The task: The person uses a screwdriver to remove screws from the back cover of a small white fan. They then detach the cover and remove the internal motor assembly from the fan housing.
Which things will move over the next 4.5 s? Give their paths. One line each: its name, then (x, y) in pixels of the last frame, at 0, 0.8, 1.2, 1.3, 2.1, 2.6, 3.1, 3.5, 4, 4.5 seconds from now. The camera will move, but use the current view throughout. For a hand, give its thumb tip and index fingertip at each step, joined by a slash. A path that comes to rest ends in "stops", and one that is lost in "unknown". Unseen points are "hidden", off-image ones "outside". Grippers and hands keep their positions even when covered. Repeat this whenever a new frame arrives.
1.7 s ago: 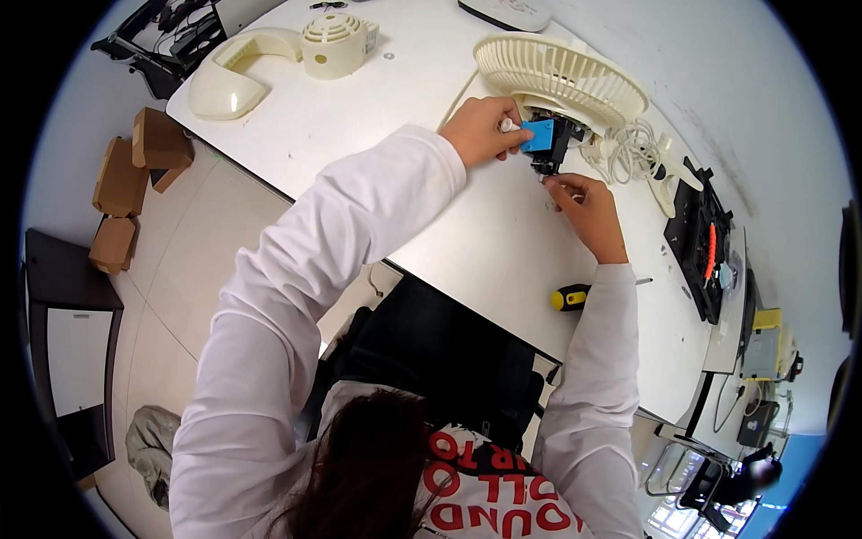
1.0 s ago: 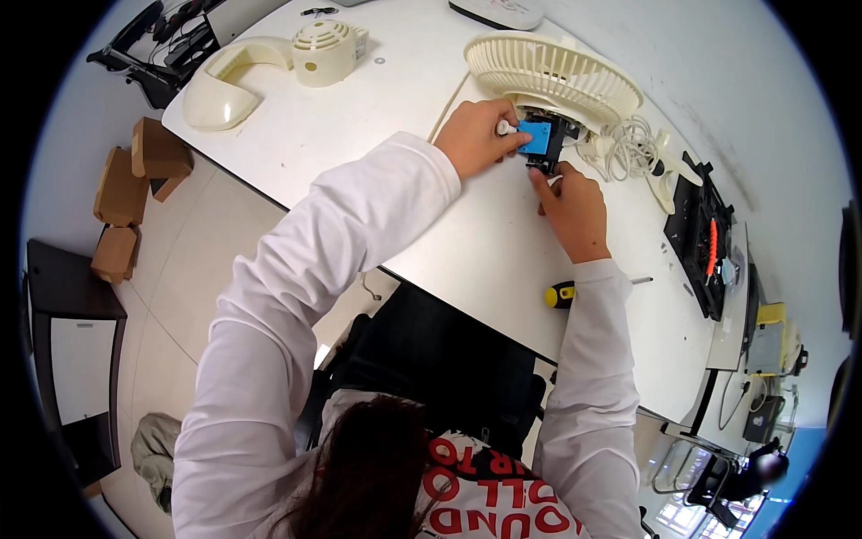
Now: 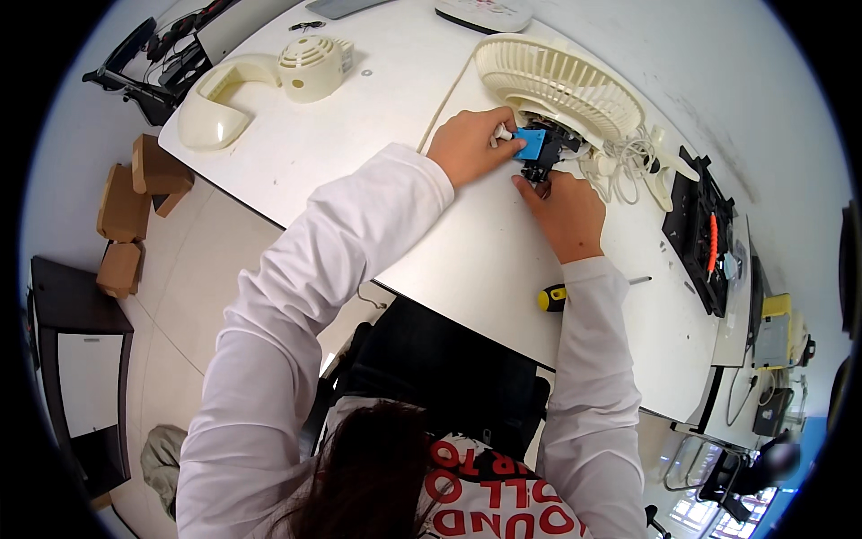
small white fan with exposed motor and blue gearbox: (555, 101) (555, 104) (555, 105) (553, 105) (552, 104) (554, 103) (560, 99) (569, 84) stops
left hand: (517, 144)/(504, 134) (522, 148)/(517, 133) (527, 158)/(516, 137) (528, 164)/(520, 134) (533, 166)/(524, 133) (533, 164)/(520, 130) (535, 170)/(525, 131) (533, 144)/(541, 115) (539, 139)/(533, 120) (542, 132)/(539, 114)
right hand: (524, 185)/(544, 200) (526, 185)/(536, 211) (526, 187)/(540, 205) (525, 188)/(541, 203) (523, 187)/(540, 202) (525, 186)/(539, 200) (543, 190)/(552, 199) (563, 169)/(554, 179) stops

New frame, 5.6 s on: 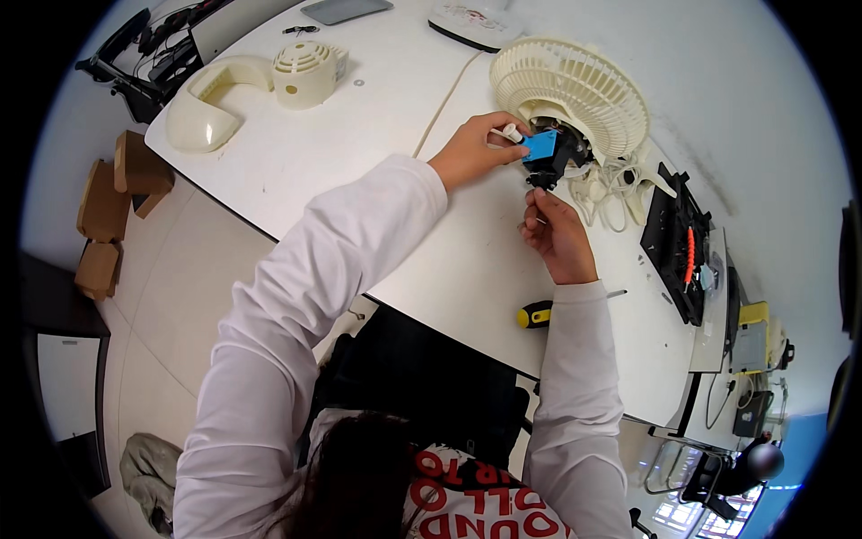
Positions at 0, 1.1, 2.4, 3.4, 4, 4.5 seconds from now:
small white fan with exposed motor and blue gearbox: (563, 109) (566, 112) (575, 113) (558, 122) (564, 113) (586, 104)
left hand: (526, 153)/(529, 138) (530, 163)/(542, 119) (512, 125)/(525, 108) (502, 136)/(498, 133) (532, 138)/(528, 134) (592, 150)/(581, 143)
right hand: (541, 190)/(530, 203) (537, 189)/(526, 204) (544, 175)/(530, 202) (522, 182)/(541, 190) (554, 179)/(546, 187) (615, 184)/(580, 188)

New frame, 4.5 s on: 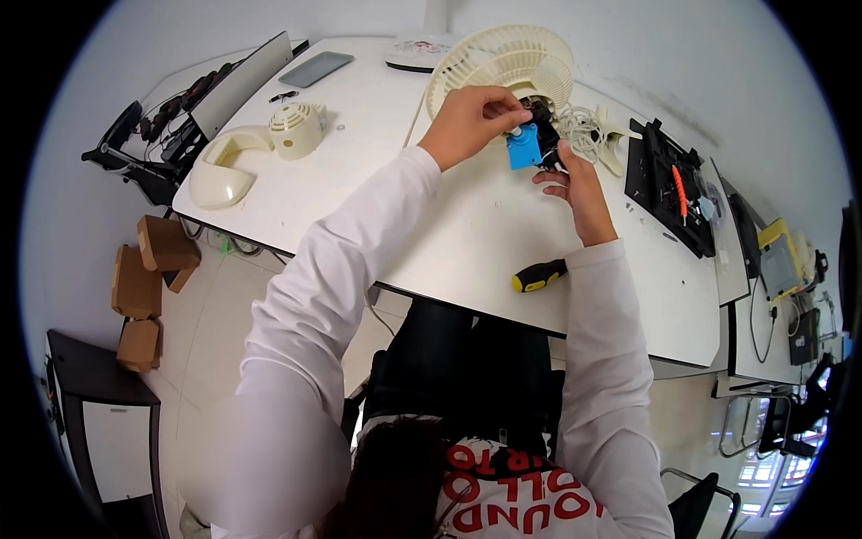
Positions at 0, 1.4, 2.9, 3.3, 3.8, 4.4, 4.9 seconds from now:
small white fan with exposed motor and blue gearbox: (512, 84) (557, 73) (563, 99) (564, 100) (581, 112) (583, 120) (591, 123)
left hand: (526, 117)/(519, 116) (542, 151)/(577, 142) (577, 171)/(580, 138) (575, 174)/(581, 141) (584, 185)/(599, 151) (568, 163)/(546, 150) (575, 157)/(570, 154)
right hand: (563, 139)/(539, 156) (592, 156)/(564, 169) (582, 172)/(549, 164) (584, 174)/(554, 163) (590, 173)/(560, 171) (598, 175)/(567, 169) (600, 179)/(576, 168)

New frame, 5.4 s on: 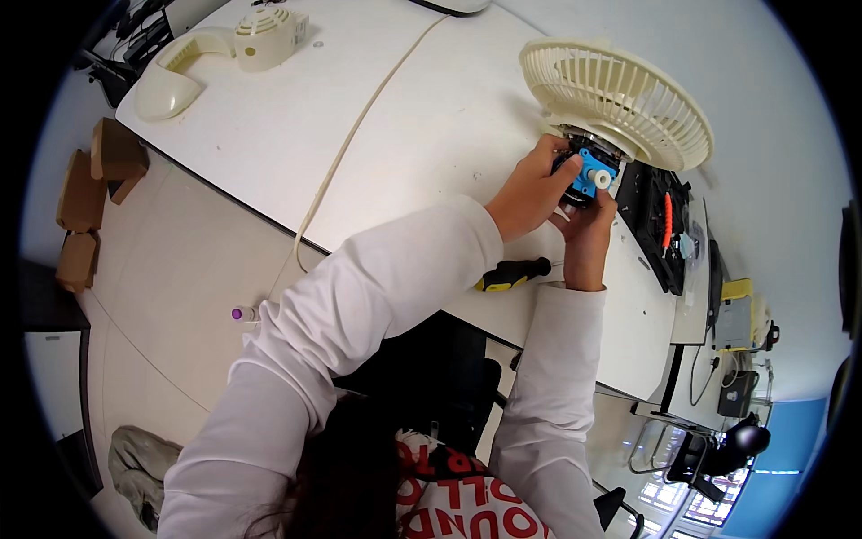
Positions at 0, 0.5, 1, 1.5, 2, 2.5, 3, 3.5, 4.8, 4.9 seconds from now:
small white fan with exposed motor and blue gearbox: (606, 121) (607, 130) (606, 132) (604, 134) (604, 133) (604, 132) (606, 134) (598, 137) (627, 146) (629, 145)
left hand: (578, 158)/(572, 151) (578, 164)/(570, 161) (575, 165)/(567, 158) (577, 169)/(566, 163) (577, 170)/(566, 159) (577, 170)/(564, 159) (574, 173)/(567, 160) (574, 166)/(556, 161) (593, 183)/(578, 156) (594, 197)/(584, 157)
right hand: (603, 182)/(573, 165) (613, 183)/(574, 160) (602, 181)/(567, 163) (600, 185)/(572, 166) (602, 184)/(574, 166) (605, 186)/(573, 165) (604, 185)/(572, 171) (583, 184)/(560, 168) (616, 181)/(577, 165) (621, 181)/(582, 163)

